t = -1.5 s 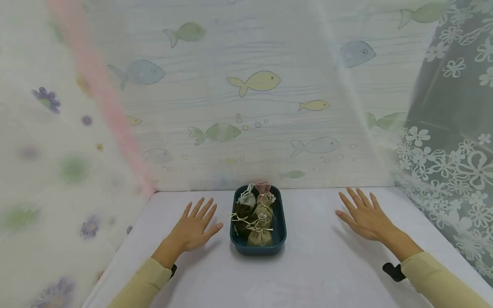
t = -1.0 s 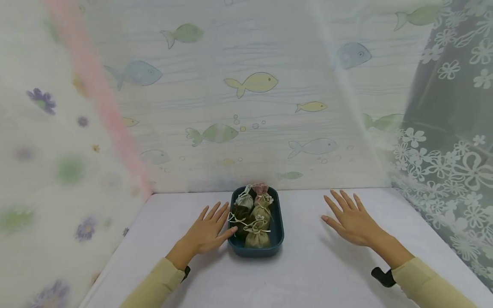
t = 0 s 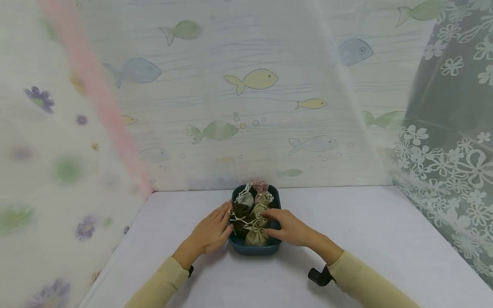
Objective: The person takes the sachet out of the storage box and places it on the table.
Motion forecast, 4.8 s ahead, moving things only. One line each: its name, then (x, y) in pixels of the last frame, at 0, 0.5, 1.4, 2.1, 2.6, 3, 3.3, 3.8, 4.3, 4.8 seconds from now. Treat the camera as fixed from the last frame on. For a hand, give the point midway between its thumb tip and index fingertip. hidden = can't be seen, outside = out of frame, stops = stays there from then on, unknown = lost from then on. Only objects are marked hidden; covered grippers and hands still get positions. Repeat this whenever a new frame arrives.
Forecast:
plain beige drawstring sachet: (257, 234) (255, 235) (277, 213) (299, 202) (311, 197) (319, 194) (322, 194) stops
right hand: (259, 222) (253, 233) (274, 206) (297, 195) (310, 189) (318, 186) (322, 187) (323, 190) (332, 196) (322, 204)

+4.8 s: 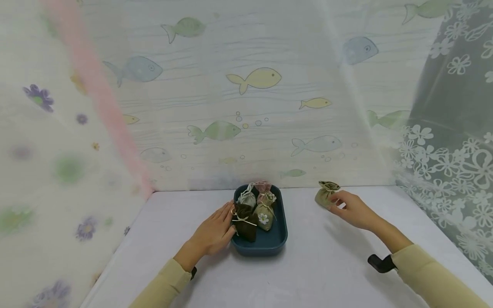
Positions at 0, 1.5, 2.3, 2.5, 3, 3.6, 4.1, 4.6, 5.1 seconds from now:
dark brown drawstring sachet: (246, 226) (246, 226) (245, 224) (245, 224) (245, 224) (246, 220) (254, 215) (268, 217) (289, 209)
right hand: (325, 204) (262, 216) (243, 215) (242, 215) (241, 216) (244, 211) (252, 206) (266, 212) (287, 202)

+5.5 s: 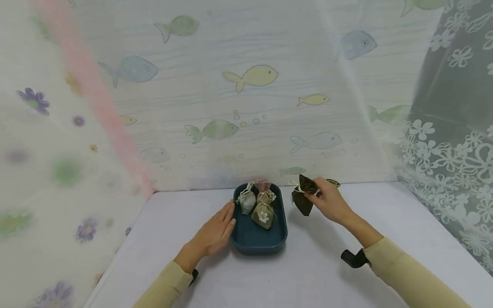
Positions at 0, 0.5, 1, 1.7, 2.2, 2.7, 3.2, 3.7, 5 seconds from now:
dark brown drawstring sachet: (303, 198) (307, 195) (304, 193) (298, 195) (294, 193) stops
right hand: (303, 191) (305, 187) (303, 187) (302, 189) (303, 192) (300, 198) (287, 206) (272, 200) (261, 202)

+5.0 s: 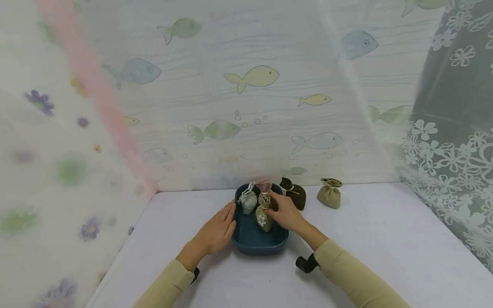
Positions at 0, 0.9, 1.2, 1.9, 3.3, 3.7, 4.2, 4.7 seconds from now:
beige sachet with white flower: (264, 216) (267, 213) (272, 211) (293, 208) (300, 205) stops
right hand: (262, 202) (264, 198) (269, 197) (291, 194) (314, 205) (310, 205) (278, 203) (270, 191)

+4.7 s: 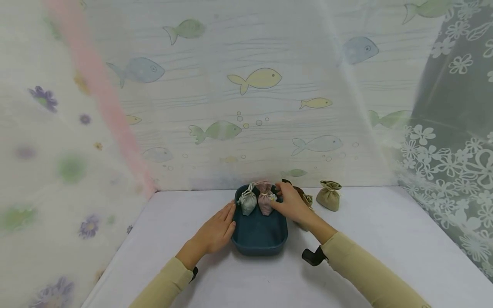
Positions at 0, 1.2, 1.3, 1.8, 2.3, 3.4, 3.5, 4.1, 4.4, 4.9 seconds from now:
pink drawstring sachet: (266, 201) (265, 199) (265, 200) (266, 202) (265, 203) (280, 216) (284, 218) (303, 230) (319, 231) (332, 217)
right hand: (270, 193) (264, 195) (264, 196) (265, 198) (263, 195) (277, 208) (280, 210) (298, 218) (315, 220) (328, 209)

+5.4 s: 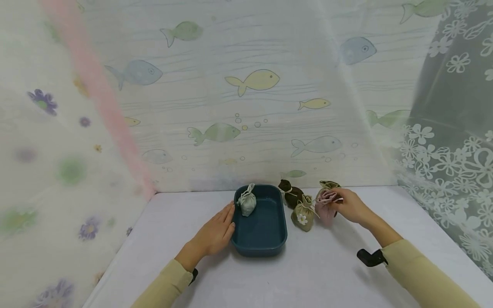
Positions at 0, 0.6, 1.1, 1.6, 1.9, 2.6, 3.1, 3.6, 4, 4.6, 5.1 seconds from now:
right hand: (324, 200) (321, 201) (327, 207) (314, 207) (298, 204) (261, 183) (252, 188) (248, 195) (246, 196) (247, 192) (249, 191)

